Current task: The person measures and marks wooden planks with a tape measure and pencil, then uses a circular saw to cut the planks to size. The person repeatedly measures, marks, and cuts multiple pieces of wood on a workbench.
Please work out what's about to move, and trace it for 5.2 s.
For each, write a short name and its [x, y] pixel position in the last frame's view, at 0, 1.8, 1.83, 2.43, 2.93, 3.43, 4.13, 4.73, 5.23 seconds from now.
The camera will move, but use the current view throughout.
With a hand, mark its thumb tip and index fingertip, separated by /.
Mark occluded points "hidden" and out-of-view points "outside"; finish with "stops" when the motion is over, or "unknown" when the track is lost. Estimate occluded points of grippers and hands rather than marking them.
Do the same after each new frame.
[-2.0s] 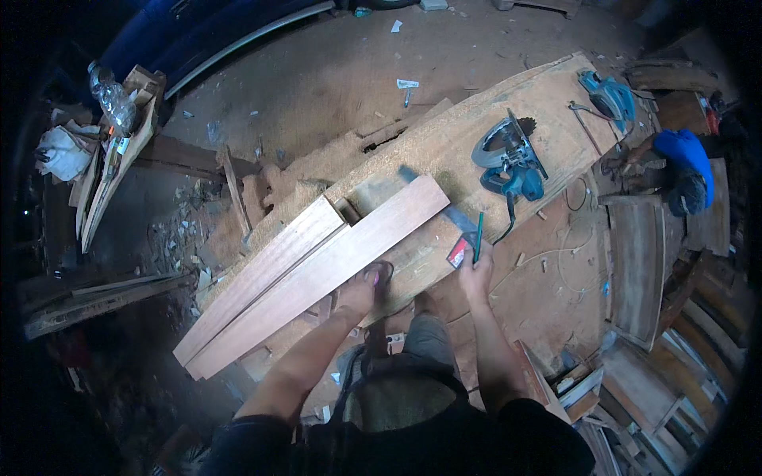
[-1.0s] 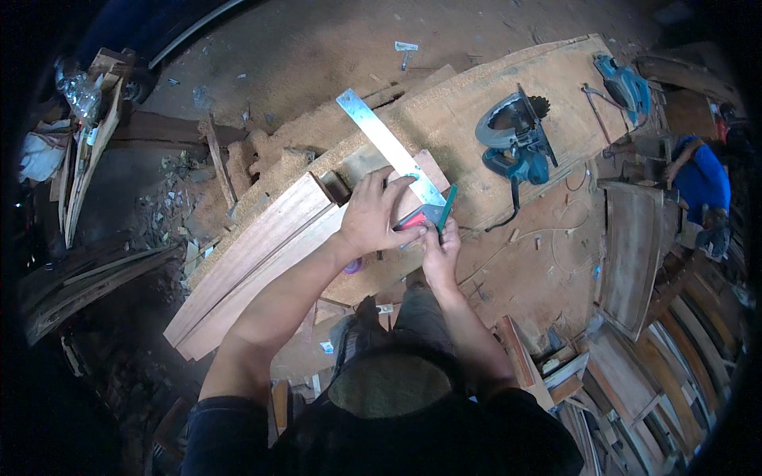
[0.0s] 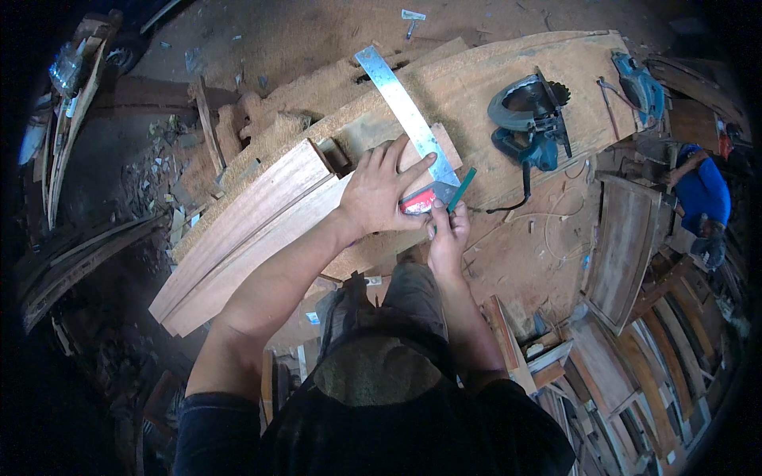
metal try square with red label: [419, 133] [421, 132] [421, 133] [476, 150] [434, 174] [434, 108] stops
green pencil: [461, 190] [490, 175] [493, 180] [503, 211] [431, 205] [378, 221] hidden hidden hidden
wooden cross-shaped saw guide: hidden hidden hidden hidden [299, 274] [330, 276] [408, 302] [397, 192] [365, 178]
left hand: [420, 218]/[433, 155] [420, 211]/[433, 154] [420, 211]/[433, 154] [390, 223]/[381, 172] [286, 292]/[281, 284] [324, 302]/[314, 284] [295, 317]/[291, 308] [344, 198]/[335, 169] [366, 212]/[343, 168]
right hand: [437, 200]/[441, 193] [475, 166]/[475, 160] [478, 171]/[478, 165] [477, 205]/[477, 203] [425, 189]/[425, 191] [365, 288]/[369, 272] [462, 314]/[470, 305] [411, 243]/[429, 227] [381, 217]/[383, 209]

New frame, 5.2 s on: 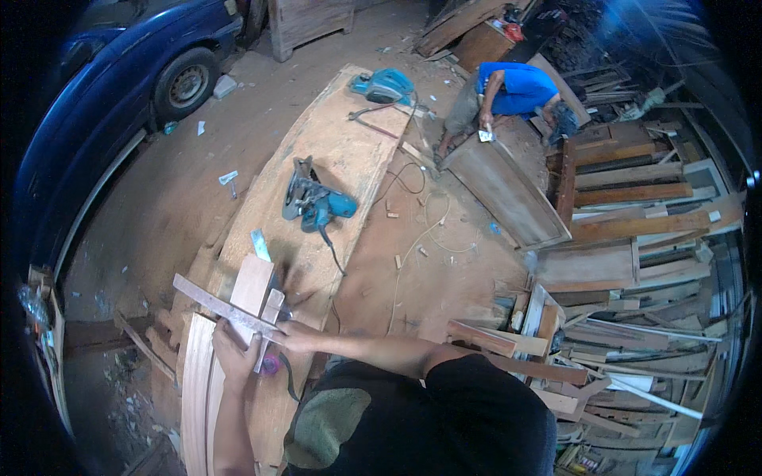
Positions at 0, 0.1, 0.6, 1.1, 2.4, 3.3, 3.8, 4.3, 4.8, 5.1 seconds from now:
wooden cross-shaped saw guide: [242, 318] [237, 320] [245, 318] [250, 312] [244, 308] [238, 303] [236, 302] [235, 302] [228, 301] [228, 300]
teal circular saw: [314, 198] [314, 198] [314, 198] [311, 197] [322, 270] [298, 305] [298, 305] [299, 299] [305, 289] [301, 291]
left hand: [256, 337]/[224, 320] [260, 342]/[226, 323] [270, 350]/[232, 320] [273, 342]/[234, 311] [263, 342]/[224, 310] [265, 340]/[229, 309] stops
right hand: [268, 334]/[271, 330] [265, 332]/[271, 334] [271, 331]/[276, 333] [305, 246]/[306, 236] [333, 277]/[333, 269] [322, 327]/[319, 317] [323, 329]/[322, 318] [318, 321]/[318, 307] [320, 310]/[313, 294] [314, 309]/[313, 303]

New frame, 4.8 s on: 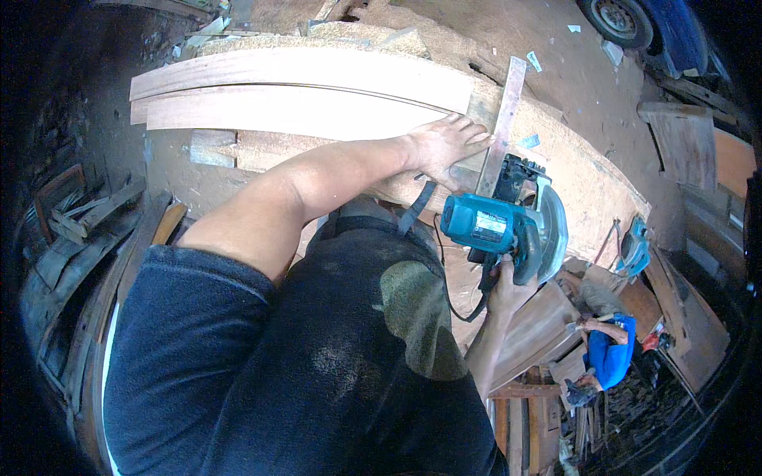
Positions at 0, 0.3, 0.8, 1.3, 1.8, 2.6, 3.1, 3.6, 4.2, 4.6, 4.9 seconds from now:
wooden cross-shaped saw guide: [500, 137] [499, 137] [503, 136] [508, 135] [512, 129] [512, 147] [511, 152] [510, 159] [522, 155] [525, 157] [519, 146]
teal circular saw: [510, 223] [506, 221] [512, 220] [519, 216] [537, 215] [596, 258] [594, 267] [595, 281] [580, 296] [575, 297] [571, 291]
left hand: [455, 186]/[490, 137] [455, 184]/[490, 137] [456, 185]/[493, 135] [458, 183]/[495, 135] [460, 182]/[494, 138] [446, 182]/[480, 140] [445, 188]/[476, 145] [439, 200]/[475, 152] [439, 207]/[466, 177] [440, 211]/[463, 182] [434, 206]/[457, 173]
right hand: [505, 255]/[518, 244] [511, 254]/[514, 251] [513, 251]/[520, 246] [516, 249]/[523, 242] [513, 248]/[521, 240] [503, 236]/[511, 230] [503, 230]/[510, 223] [505, 228]/[513, 221] [502, 214]/[513, 207] [503, 210]/[513, 202] [504, 204]/[512, 196]

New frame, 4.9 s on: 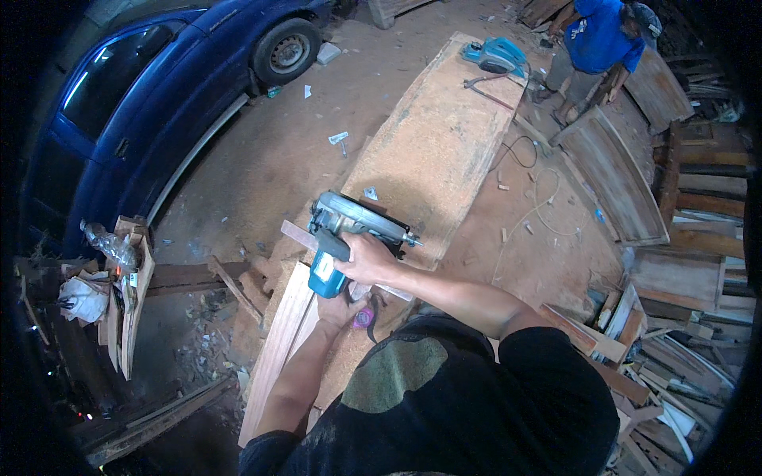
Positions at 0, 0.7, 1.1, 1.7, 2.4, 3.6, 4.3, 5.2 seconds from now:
wooden cross-shaped saw guide: [305, 239] [342, 258] [338, 275] [322, 422] [343, 384] [339, 366] stops
teal circular saw: [349, 237] [381, 160] [416, 132] [404, 144] stops
long pinkish wooden plank: [304, 331] [304, 331] [304, 331] [304, 331] [304, 331] [262, 359] [260, 363] [297, 369]
small wood offcut: hidden [371, 193] [371, 193] [375, 190] [337, 209] hidden hidden hidden
left hand: [370, 300]/[352, 273] [362, 294]/[324, 260] [353, 310]/[335, 297] [339, 406]/[338, 420] [347, 373]/[348, 369] [250, 402]/[263, 392] [266, 392]/[243, 381] [264, 417]/[276, 420]
right hand: [338, 262]/[344, 246] [404, 170]/[408, 154] [413, 168]/[414, 165] [378, 203]/[376, 197] [330, 221]/[333, 196] [288, 223]/[312, 214] [326, 257]/[289, 244] [330, 259]/[343, 238]

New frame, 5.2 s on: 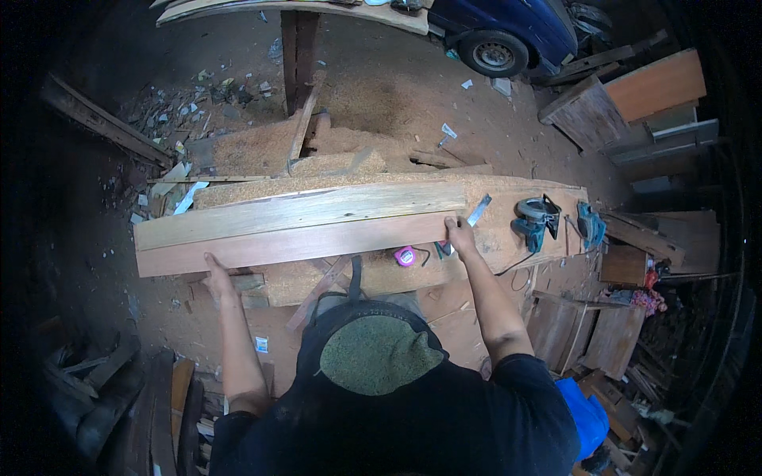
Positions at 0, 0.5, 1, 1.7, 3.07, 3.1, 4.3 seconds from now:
long pinkish wooden plank: [298, 244] [303, 242] [318, 230] [318, 238] [309, 241] [310, 241] [371, 277]
left hand: [210, 249]/[209, 261] [219, 250]/[225, 251] [180, 279]/[178, 271] [159, 234]/[159, 234] [143, 233]/[139, 236] [143, 234]/[140, 237] [293, 304]/[286, 307]
right hand: [448, 218]/[461, 216] [449, 227]/[453, 220] [444, 205]/[447, 201] [433, 194]/[457, 191] [431, 204]/[452, 208] [431, 204]/[453, 209] [388, 373]/[386, 377]

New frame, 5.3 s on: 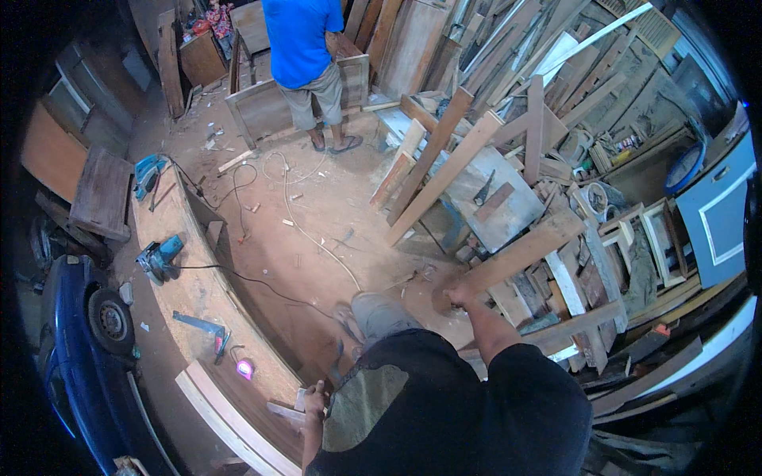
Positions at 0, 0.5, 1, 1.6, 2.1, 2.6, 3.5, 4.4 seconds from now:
pair of long tan planks: [446, 176] [446, 176] [454, 185] [366, 146] [175, 301] [261, 414] [286, 385] [286, 406]
left hand: [321, 380]/[324, 386] [315, 390]/[320, 396] [275, 354]/[280, 361] [279, 298]/[276, 304] [232, 258]/[223, 271] outside outside/[307, 467] outside/[305, 467]
right hand: [442, 292]/[448, 295] [463, 186]/[475, 188] [477, 135]/[490, 137] [340, 123]/[336, 109] [71, 263]/[64, 236] [223, 283]/[193, 265] [200, 270]/[201, 272] [173, 309]/[178, 304]

